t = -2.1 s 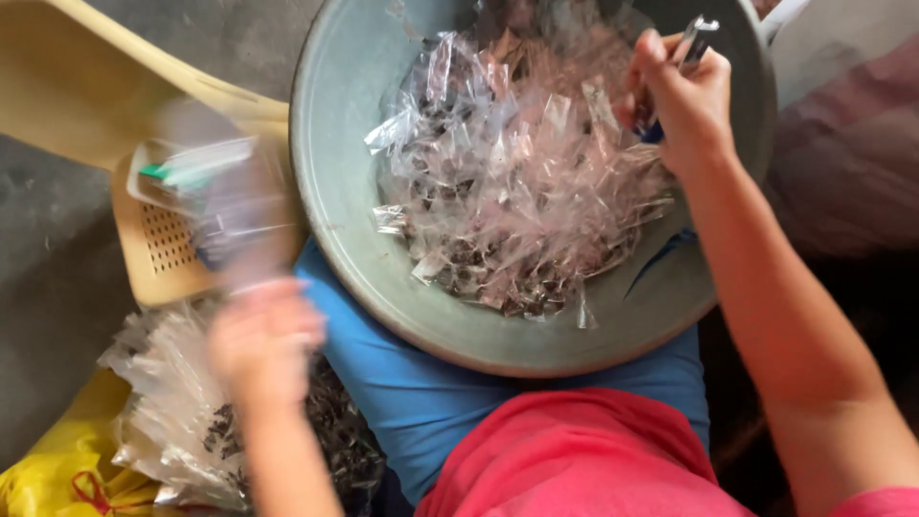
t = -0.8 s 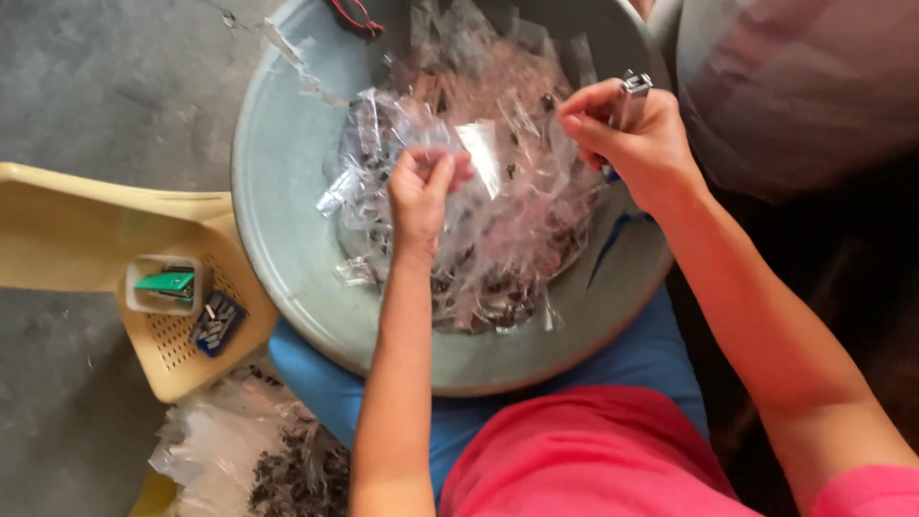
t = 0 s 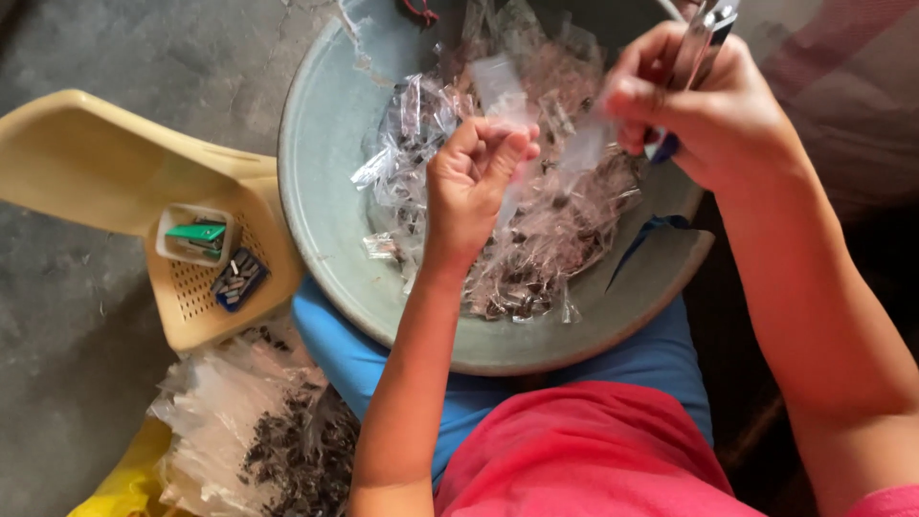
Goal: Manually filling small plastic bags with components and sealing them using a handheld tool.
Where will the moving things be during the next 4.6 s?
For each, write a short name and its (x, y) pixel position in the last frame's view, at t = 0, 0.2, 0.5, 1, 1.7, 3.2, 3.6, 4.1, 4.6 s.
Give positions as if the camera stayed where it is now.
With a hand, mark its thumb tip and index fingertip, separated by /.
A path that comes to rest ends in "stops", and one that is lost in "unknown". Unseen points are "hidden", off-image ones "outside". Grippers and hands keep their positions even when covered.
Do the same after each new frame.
metal stapler with blue tip: (692, 72) (637, 120) (675, 82) (647, 113) (709, 94) (564, 122) (607, 90) (591, 196) (642, 162)
bunch of small clear bags of components: (586, 144) (552, 146) (575, 137) (573, 177) (597, 112) (520, 169) (457, 241) (248, 421) hidden
left hand: (525, 143)/(525, 141) (549, 147)/(532, 143) (559, 185)/(548, 121) (607, 204)/(590, 148) (519, 163)/(508, 167) (521, 193)/(531, 219) (440, 308)/(442, 302) (264, 436)/(238, 451) (498, 194)/(486, 195)
right hand: (610, 95)/(614, 92) (572, 138)/(558, 115) (602, 91)/(605, 78) (584, 136)/(588, 127) (630, 103)/(643, 94) (538, 81)/(527, 133) (589, 50)/(595, 101) (581, 209)/(581, 187) (605, 176)/(608, 173)

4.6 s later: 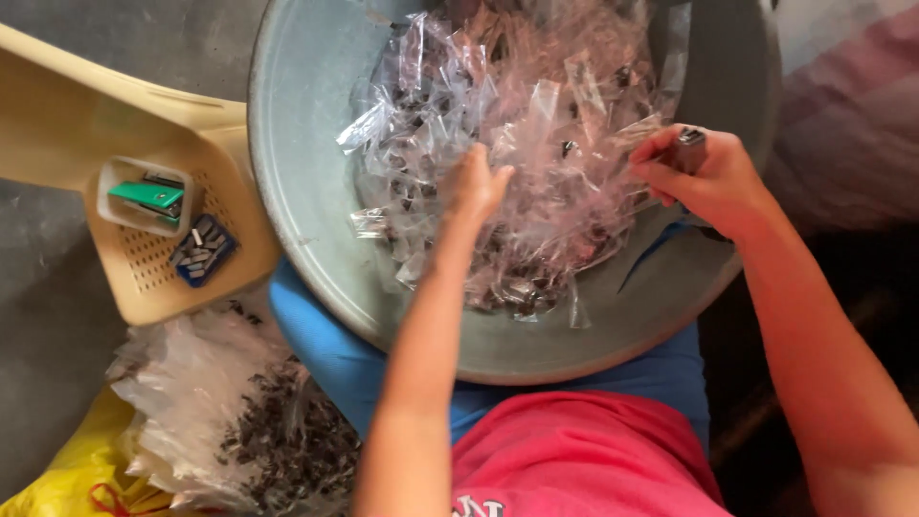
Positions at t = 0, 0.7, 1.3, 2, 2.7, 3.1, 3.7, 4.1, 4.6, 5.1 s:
metal stapler with blue tip: (684, 158) (693, 149) (676, 162) (669, 146) (814, 86) (791, 91) (632, 134) (594, 178) (628, 92) (599, 188)
bunch of small clear bags of components: (620, 169) (597, 195) (560, 183) (564, 204) (641, 136) (627, 148) (551, 184) (518, 197) (542, 244) (220, 391)
left hand: (505, 169)/(490, 169) (547, 156)/(531, 135) (553, 197)/(539, 181) (552, 215)/(543, 204) (570, 223)/(511, 87) (644, 194)/(658, 167) (545, 200)/(553, 232) (521, 188)/(548, 197) (539, 285)/(530, 299) (237, 400)/(216, 425)
right hand: (637, 169)/(641, 166) (612, 160)/(608, 114) (592, 171)/(605, 186) (588, 172)/(599, 156) (706, 104)/(713, 74) (664, 110)/(690, 95) (598, 95)/(555, 93) (557, 146)/(517, 148) (607, 27)/(608, 103) (585, 206)/(607, 201)

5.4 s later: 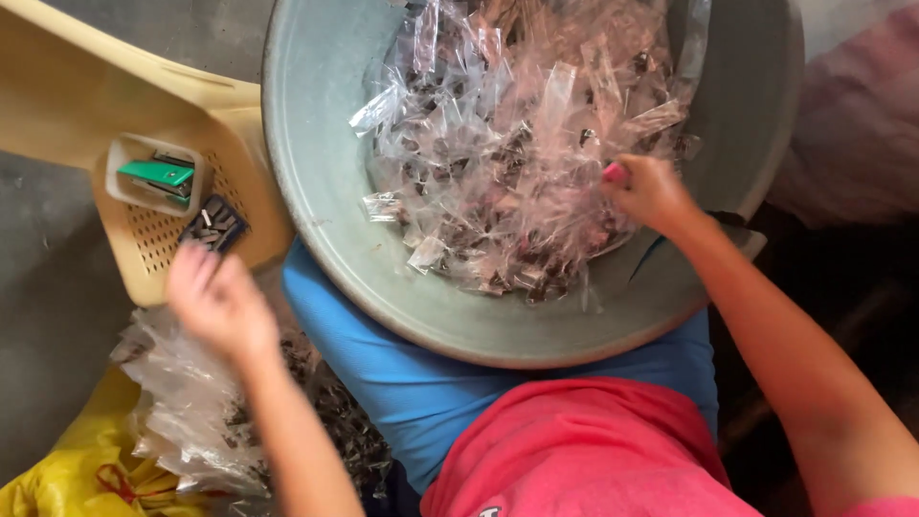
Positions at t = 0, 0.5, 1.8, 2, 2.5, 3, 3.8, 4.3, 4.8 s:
metal stapler with blue tip: (617, 175) (727, 145) (701, 80) (688, 82) (654, 109) (643, 118) (624, 99) (644, 71) (505, 122)
bunch of small clear bags of components: hidden (640, 162) (591, 132) (575, 125) (557, 148) (571, 183) (575, 175) (133, 258) (198, 356)
left hand: (231, 265)/(197, 255) (560, 132)/(551, 134) (538, 151)/(537, 114) (543, 165)/(546, 122) (553, 171)/(562, 158) (610, 217)/(605, 185) (570, 202)/(581, 227) (222, 337)/(244, 324) (212, 359)/(167, 355)
right hand: (604, 188)/(615, 186) (672, 145)/(670, 138) (620, 89)/(625, 77) (614, 103)/(594, 64) (587, 138)/(572, 114) (586, 163)/(592, 152) (595, 47)/(587, 117) (598, 48)/(603, 82) (489, 138)/(507, 129)

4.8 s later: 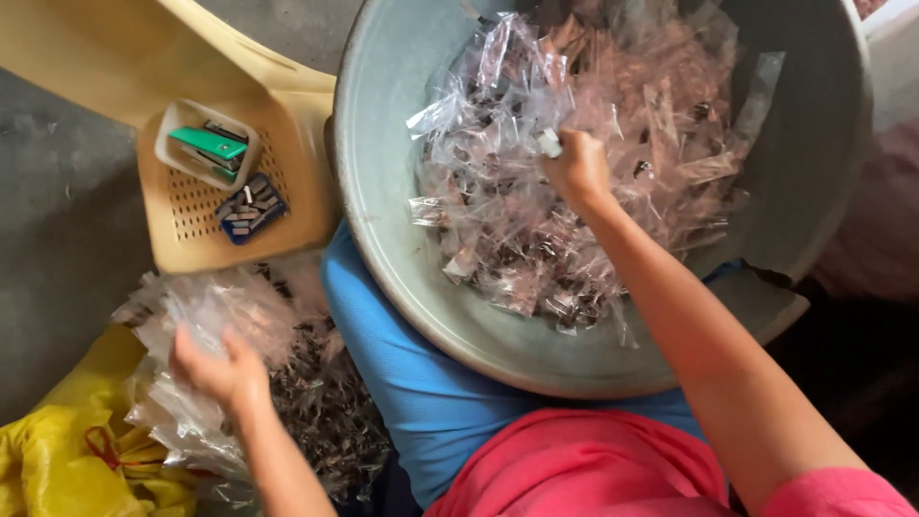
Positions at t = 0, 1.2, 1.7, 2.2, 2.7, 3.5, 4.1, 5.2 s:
metal stapler with blue tip: (554, 145) (768, 185) (734, 198) (722, 200) (687, 201) (665, 210) (730, 178) (760, 186)
bunch of small clear bags of components: hidden (666, 192) (638, 212) (633, 213) (606, 220) (597, 198) (640, 247) (646, 210)
left hand: (228, 335)/(185, 325) (598, 128)/(617, 118) (603, 216)/(634, 222) (613, 221)/(583, 161) (612, 224)/(592, 162) (614, 252)/(572, 169) (607, 283)/(616, 284) (463, 141)/(447, 152)
right hand: (535, 158)/(554, 152) (695, 175)/(693, 174) (679, 194)/(668, 161) (670, 202)/(646, 157) (633, 210)/(624, 182) (612, 208)/(611, 197) (659, 184)/(670, 172) (689, 186)/(698, 176)

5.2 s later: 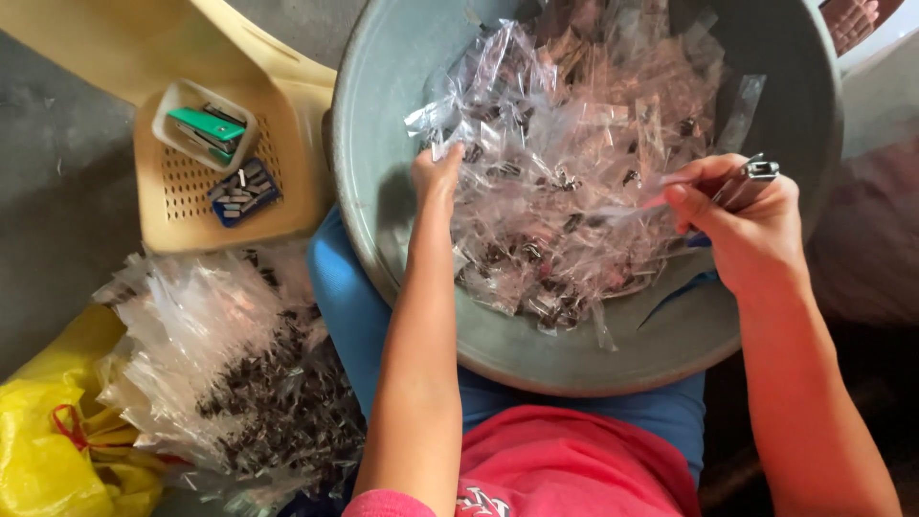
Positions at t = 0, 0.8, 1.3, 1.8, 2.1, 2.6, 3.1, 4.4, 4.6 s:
metal stapler with blue tip: (735, 194) (714, 192) (688, 158) (683, 148) (739, 128) (827, 145) (722, 138) (646, 139) (679, 122)
bunch of small clear bags of components: (629, 213) (621, 202) (598, 175) (584, 164) (628, 177) (678, 140) (637, 174) (582, 228) (547, 245)
left hand: (460, 142)/(444, 152) (436, 111)/(434, 116) (529, 98)/(527, 91) (589, 171)/(597, 154) (610, 216)/(622, 211) (487, 120)/(471, 130) (596, 130)/(606, 110) (593, 247)/(585, 272) (500, 322)/(497, 315)
right hand: (670, 191)/(679, 183) (658, 194)/(667, 185) (624, 163)/(624, 134) (616, 152)/(617, 147) (662, 131)/(685, 111) (726, 141)/(756, 131) (657, 149)/(662, 97) (617, 90)/(619, 152) (672, 66)/(663, 122)

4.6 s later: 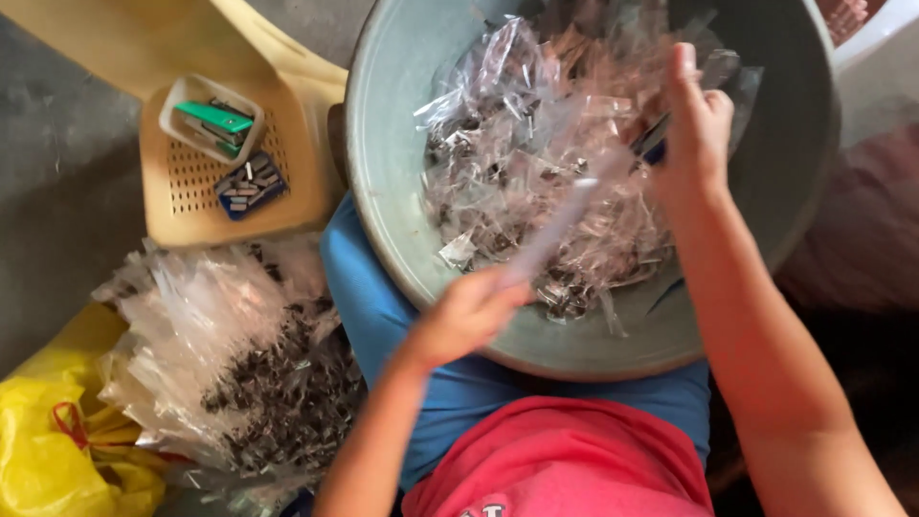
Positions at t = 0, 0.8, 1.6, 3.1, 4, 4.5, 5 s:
metal stapler with blue tip: (686, 103) (548, 182) (892, 192) (802, 158) outside (765, 184) (757, 163)
bunch of small clear bags of components: (557, 227) (195, 321) hidden hidden hidden hidden hidden
bunch of small clear bags of components: hidden hidden (743, 150) (691, 167) (801, 183) (659, 205) (656, 186)
left hand: (512, 303)/(508, 297) (208, 332)/(157, 330) (542, 221)/(556, 221) (697, 200)/(709, 172) (593, 173)/(591, 172) (624, 179)/(629, 137) (619, 217)/(642, 175)
right hand: (679, 48)/(670, 104) (532, 196)/(547, 194) (794, 176)/(808, 160) (725, 157)/(741, 141) (856, 162)/(891, 159) (707, 184)/(694, 135) (701, 172)/(669, 130)

